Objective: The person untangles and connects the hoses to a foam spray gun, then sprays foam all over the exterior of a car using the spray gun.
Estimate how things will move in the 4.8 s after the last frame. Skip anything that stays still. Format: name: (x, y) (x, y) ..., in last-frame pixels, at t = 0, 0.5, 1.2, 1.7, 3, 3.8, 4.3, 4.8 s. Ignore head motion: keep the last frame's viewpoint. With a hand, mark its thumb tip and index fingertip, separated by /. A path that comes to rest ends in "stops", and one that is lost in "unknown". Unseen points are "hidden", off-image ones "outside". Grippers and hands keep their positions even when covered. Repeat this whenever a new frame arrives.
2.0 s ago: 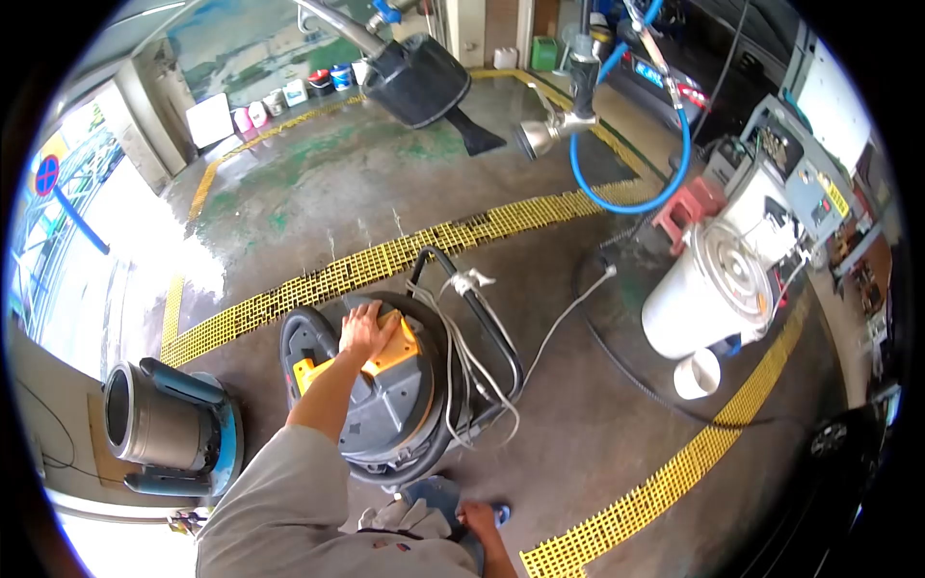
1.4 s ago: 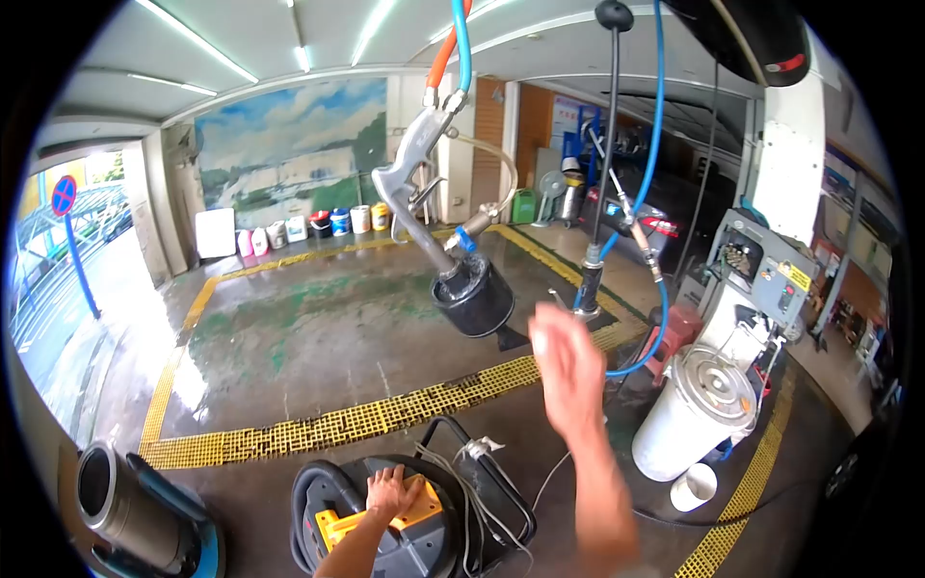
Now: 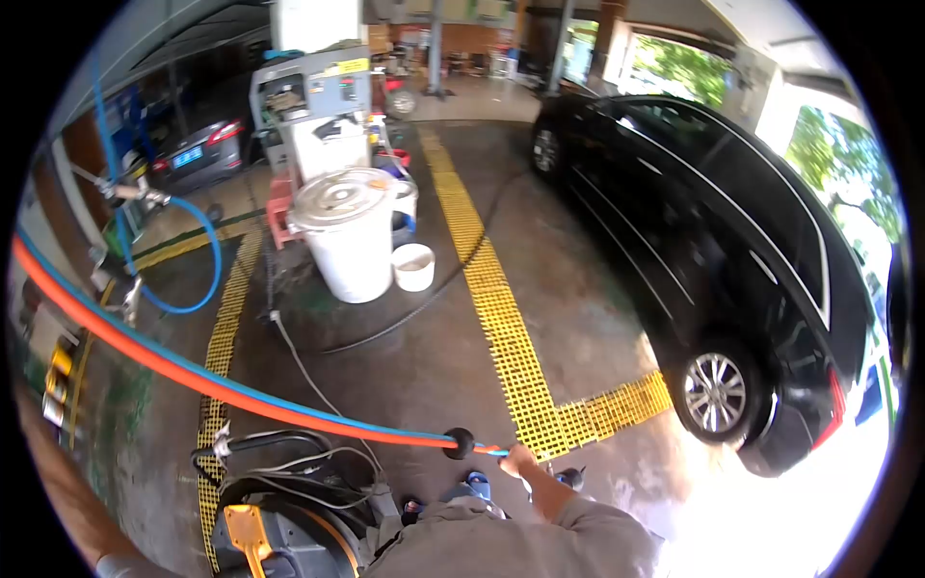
foam spray gun with black canister nozzle: (561, 478) (543, 487) (565, 359) (439, 400) (429, 381) (428, 410) (389, 413) (400, 390)
paired blue and orange hoses: (303, 418) (372, 416) (369, 406) (289, 395) (263, 330) (247, 408) (141, 395) (137, 353)
right hand: (502, 457)/(503, 454) (537, 445)/(538, 442) (498, 412)/(486, 389) (361, 427)/(356, 406) (357, 410)/(334, 367) (348, 442)/(339, 419) (312, 456)/(305, 434) (330, 431)/(320, 391)

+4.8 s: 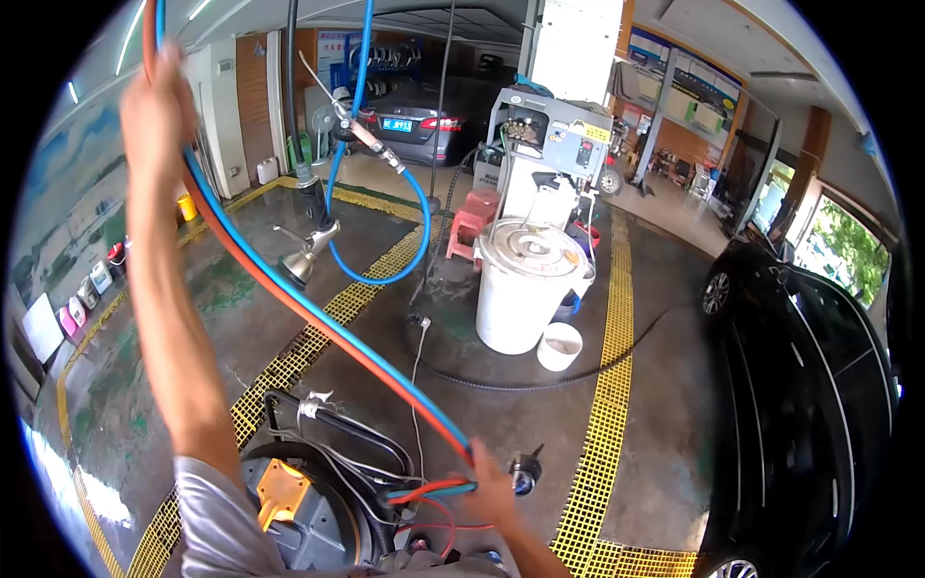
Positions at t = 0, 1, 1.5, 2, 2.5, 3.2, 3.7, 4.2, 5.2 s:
foam spray gun with black canister nozzle: (519, 473) (501, 483) (492, 485) (526, 505) (666, 554) (566, 536) (545, 530) (600, 560) outside
paired blue and orange hoses: (318, 321) (331, 366) (337, 406) (389, 377) (492, 415) (414, 399) (402, 467) (546, 497) (669, 499)
left hand: (168, 7)/(183, 18) (388, 443)/(399, 423) unknown
right hand: (443, 477)/(459, 442) (433, 488)/(435, 470) (419, 491)/(419, 467) (493, 506)/(510, 482) (604, 552)/(635, 532) (490, 514)/(507, 494) (462, 519)/(475, 504) unknown

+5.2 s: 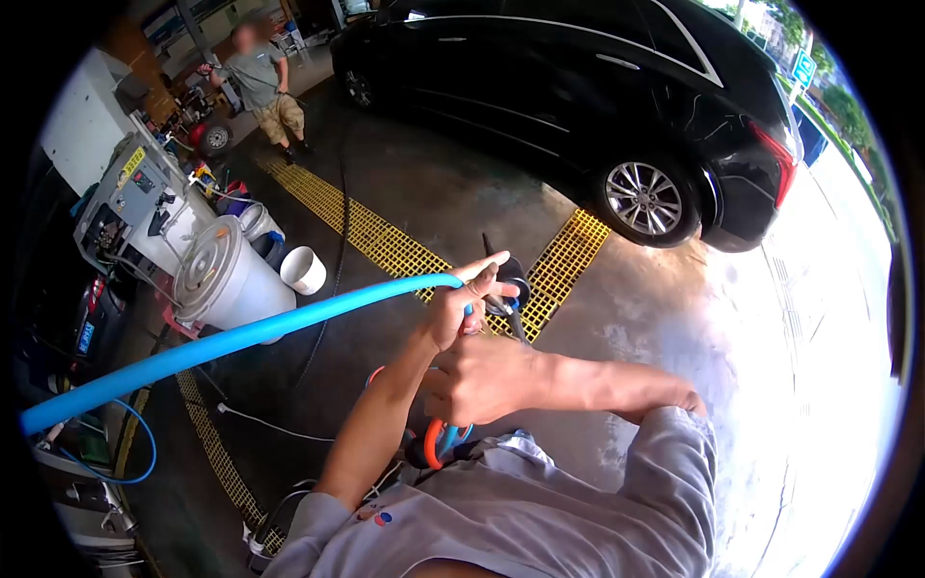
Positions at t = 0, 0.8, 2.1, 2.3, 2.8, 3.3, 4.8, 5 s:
foam spray gun with black canister nozzle: (510, 301) (544, 239) (540, 195) (576, 256) (584, 371) (585, 405) (577, 379) (573, 385)
paired blue and orange hoses: (318, 312) (350, 198) (210, 172) (286, 190) (353, 305) (358, 297) (332, 331) (336, 333)
left hand: (487, 262)/(503, 253) (494, 207)/(500, 219) (250, 114)/(272, 93) (151, 138)/(157, 114) (125, 309)/(130, 263) (118, 289)/(125, 268) (109, 337)/(125, 328) (105, 337)/(127, 316)
right hand: (457, 399)/(464, 387) (527, 297)/(506, 278) (553, 300)/(538, 267) (580, 309)/(569, 295) (583, 386)/(582, 384) (584, 413)/(583, 413) (554, 400)/(560, 397) (551, 411)/(556, 407)

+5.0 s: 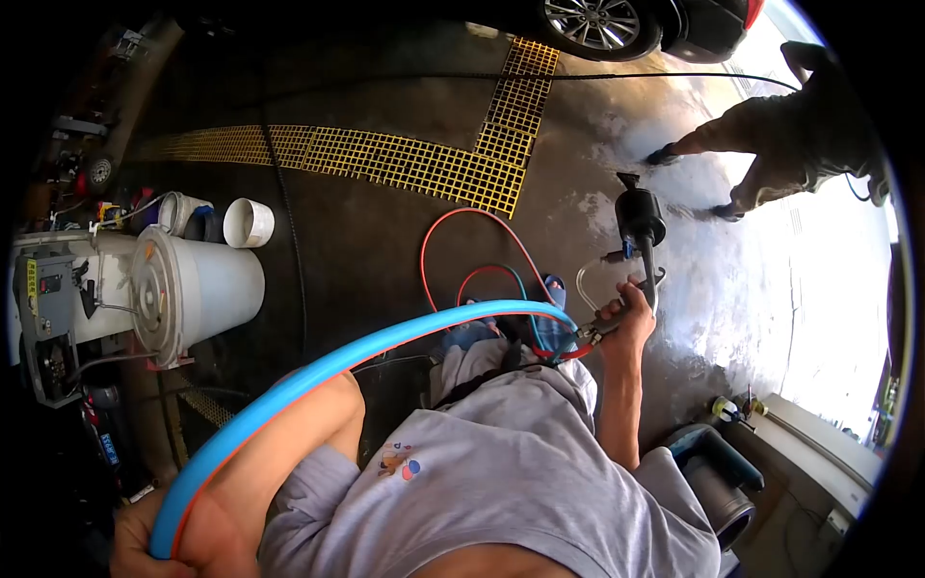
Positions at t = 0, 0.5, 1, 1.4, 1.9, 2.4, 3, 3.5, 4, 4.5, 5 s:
foam spray gun with black canister nozzle: (645, 246) (660, 236) (683, 212) (691, 223) (661, 296) (620, 371) (692, 348) (757, 301) (712, 375) (727, 361) (736, 364)
paired blue and orange hoses: (383, 340) (441, 360) (595, 427) (630, 515) (614, 506) (600, 499) (679, 506) (742, 483) (679, 468) (691, 496) (651, 539)
right hand: (630, 281)/(632, 274) (646, 279)/(646, 270) (682, 255)/(678, 244) (692, 264)/(687, 253) unknown

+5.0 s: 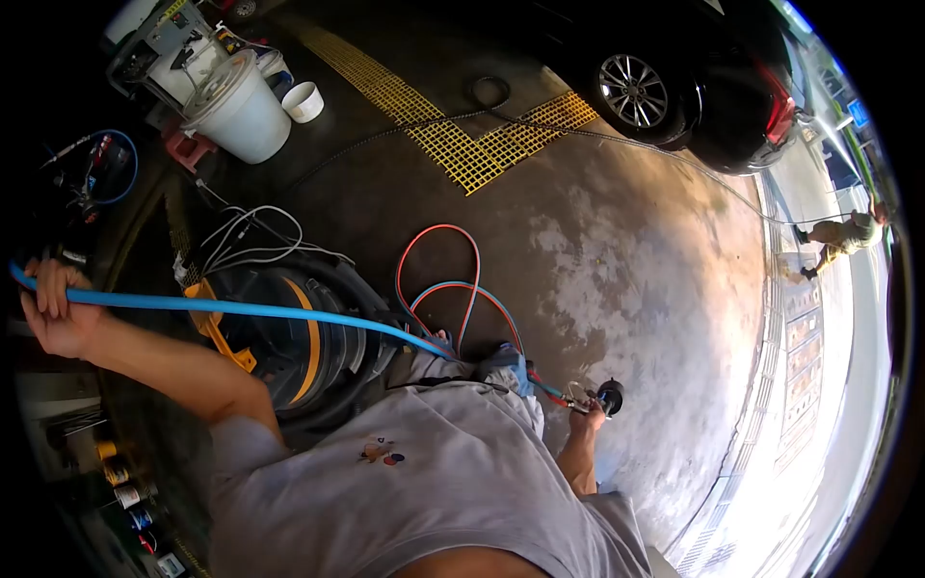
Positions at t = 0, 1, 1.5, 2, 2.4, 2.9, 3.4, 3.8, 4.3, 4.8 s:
foam spray gun with black canister nozzle: (601, 400) hidden hidden (542, 398) (537, 391) (533, 385) (535, 388) (535, 382) (531, 371) (531, 368)
paired blue and orange hoses: (296, 314) hidden hidden (299, 281) (265, 278) (257, 285) (255, 288) (248, 290) (244, 279) (228, 272)

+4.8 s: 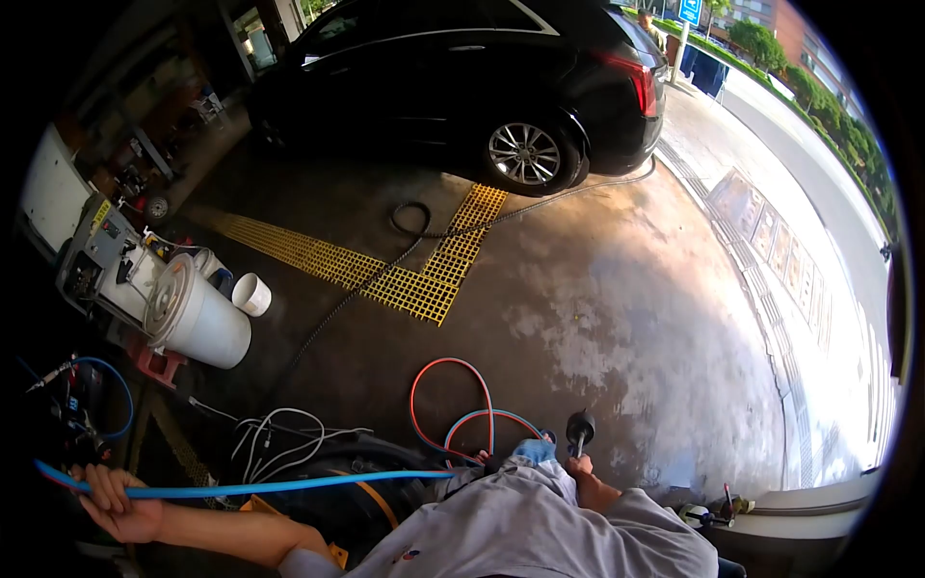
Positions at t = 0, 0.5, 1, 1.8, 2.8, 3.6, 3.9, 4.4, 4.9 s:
foam spray gun with black canister nozzle: (580, 436) (578, 437) (576, 435) (497, 432) (545, 409) stops
left hand: (84, 492)/(77, 473) (83, 474)/(79, 458) (84, 483)/(78, 462) (83, 494)/(78, 477) (79, 473)/(76, 459) (79, 475)/(75, 459) (78, 476)/(73, 459) (75, 478)/(71, 460) (74, 489)/(68, 471)
right hand: (570, 456)/(574, 454) (567, 456)/(572, 456) (569, 455)/(573, 453) (525, 454)/(521, 446) (541, 437)/(549, 430) stops

